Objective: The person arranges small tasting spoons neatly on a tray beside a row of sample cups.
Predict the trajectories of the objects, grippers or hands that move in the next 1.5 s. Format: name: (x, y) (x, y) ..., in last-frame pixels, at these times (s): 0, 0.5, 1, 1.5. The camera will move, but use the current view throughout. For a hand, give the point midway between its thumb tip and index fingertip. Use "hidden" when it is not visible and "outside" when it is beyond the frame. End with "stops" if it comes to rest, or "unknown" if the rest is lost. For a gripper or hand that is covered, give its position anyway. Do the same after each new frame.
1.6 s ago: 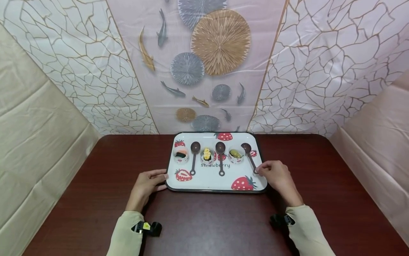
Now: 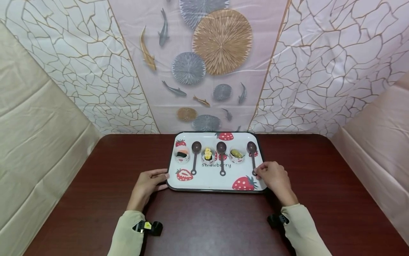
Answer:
right hand: (260, 171) (264, 168) (269, 166) (269, 168)

